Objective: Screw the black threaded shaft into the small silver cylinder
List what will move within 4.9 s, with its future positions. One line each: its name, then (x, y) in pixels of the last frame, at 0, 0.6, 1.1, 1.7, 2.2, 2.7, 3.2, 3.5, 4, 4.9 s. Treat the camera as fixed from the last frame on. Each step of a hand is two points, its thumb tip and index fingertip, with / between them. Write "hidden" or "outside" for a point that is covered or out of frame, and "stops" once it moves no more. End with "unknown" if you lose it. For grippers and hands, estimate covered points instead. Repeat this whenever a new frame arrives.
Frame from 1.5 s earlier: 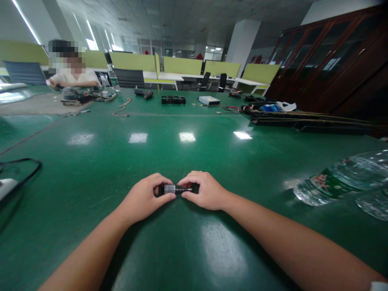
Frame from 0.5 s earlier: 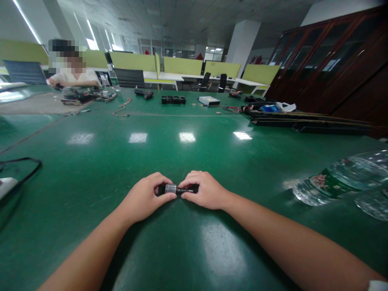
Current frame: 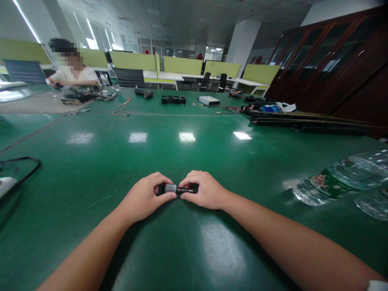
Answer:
small silver cylinder with black ends: (170, 188) (170, 189) (171, 188) (170, 188) (171, 188) (170, 186) (166, 182) (166, 181) (167, 183) (169, 186)
black threaded shaft: (187, 190) (187, 189) (188, 190) (187, 190) (188, 189) (189, 188) (194, 180) (194, 180) (190, 183) (189, 186)
left hand: (175, 194)/(173, 188) (175, 194)/(174, 189) (175, 194)/(174, 188) (175, 194)/(174, 188) (175, 193)/(174, 188) (174, 191)/(173, 186) (172, 187)/(169, 182) (172, 186)/(169, 182) (173, 188)/(171, 182) (174, 190)/(173, 185)
right hand: (183, 197)/(179, 191) (183, 197)/(179, 191) (183, 197)/(179, 191) (183, 197)/(179, 191) (183, 197)/(179, 191) (184, 192)/(182, 189) (191, 184)/(188, 182) (191, 183)/(189, 181) (185, 186)/(179, 182) (185, 190)/(179, 186)

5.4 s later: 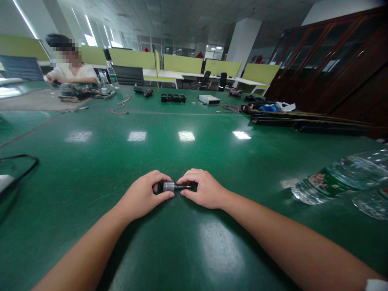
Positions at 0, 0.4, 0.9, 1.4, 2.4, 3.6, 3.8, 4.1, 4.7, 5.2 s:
black threaded shaft: (187, 187) (187, 187) (187, 189) (187, 189) (187, 187) (191, 180) (191, 179) (194, 176) (188, 183) (188, 184)
left hand: (173, 193)/(173, 185) (175, 192)/(174, 186) (174, 195)/(174, 187) (174, 196)/(174, 188) (173, 192)/(173, 186) (172, 186)/(170, 180) (172, 186)/(169, 180) (172, 185)/(169, 180) (172, 191)/(172, 182) (174, 190)/(173, 184)
right hand: (182, 193)/(177, 187) (180, 193)/(177, 189) (180, 195)/(178, 189) (181, 195)/(178, 189) (181, 193)/(180, 189) (186, 183)/(184, 181) (187, 183)/(185, 180) (191, 178)/(188, 176) (184, 188)/(178, 177) (182, 188)/(178, 182)

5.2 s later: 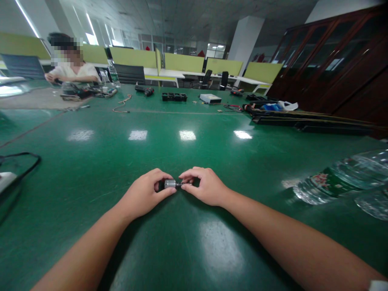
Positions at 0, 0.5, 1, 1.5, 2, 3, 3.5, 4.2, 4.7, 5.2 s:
black threaded shaft: (189, 183) (189, 184) (188, 185) (188, 186) (188, 185) (190, 182) (191, 182) (194, 178) (195, 177) (189, 183)
right hand: (183, 187)/(179, 180) (183, 188)/(179, 185) (181, 191)/(178, 186) (182, 191)/(178, 187) (182, 190)/(180, 186) (185, 186)/(184, 183) (186, 185)/(184, 183) (190, 182)/(188, 181) (193, 181)/(190, 179) (186, 187)/(178, 179)

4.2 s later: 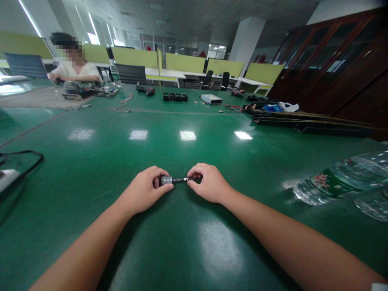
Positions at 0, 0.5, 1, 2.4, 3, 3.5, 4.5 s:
black threaded shaft: (194, 178) (195, 176) (190, 182) stops
left hand: (172, 185)/(170, 180) (172, 185)/(170, 180) (174, 189)/(173, 181) stops
right hand: (191, 182)/(188, 181) (193, 180)/(190, 179) (186, 187)/(179, 179) (180, 192)/(176, 187) (180, 190)/(178, 186) (182, 190)/(180, 187) (182, 189)/(182, 186)

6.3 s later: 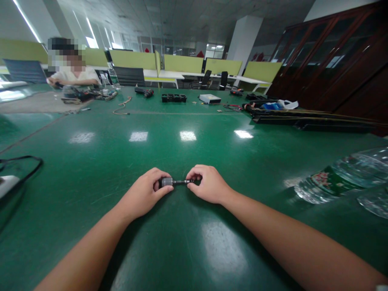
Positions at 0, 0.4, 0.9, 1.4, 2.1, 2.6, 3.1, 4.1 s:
black threaded shaft: (193, 180) (196, 177) (189, 183) stops
left hand: (173, 187)/(172, 181) (173, 185)/(171, 180) (173, 189)/(174, 181) (174, 190)/(174, 183) (176, 195)/(178, 186) (176, 194)/(178, 186) (176, 194)/(178, 186) (175, 190)/(176, 185)
right hand: (191, 184)/(188, 183) (195, 180)/(191, 179) (185, 187)/(180, 178) (185, 190)/(180, 183) (183, 191)/(180, 186) (181, 194)/(178, 188) (182, 193)/(180, 189) (183, 190)/(182, 187)

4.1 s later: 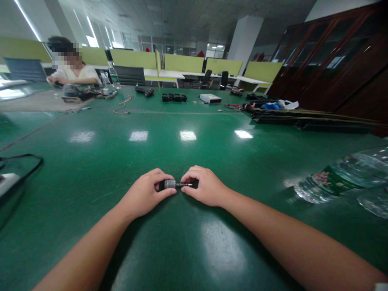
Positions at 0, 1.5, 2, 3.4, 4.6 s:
black threaded shaft: (189, 184) (192, 179) (195, 175) (189, 186) (189, 186)
right hand: (183, 189)/(182, 186) (188, 183)/(185, 181) (193, 178)/(189, 176) (183, 191)/(178, 186) (183, 190)/(179, 187)

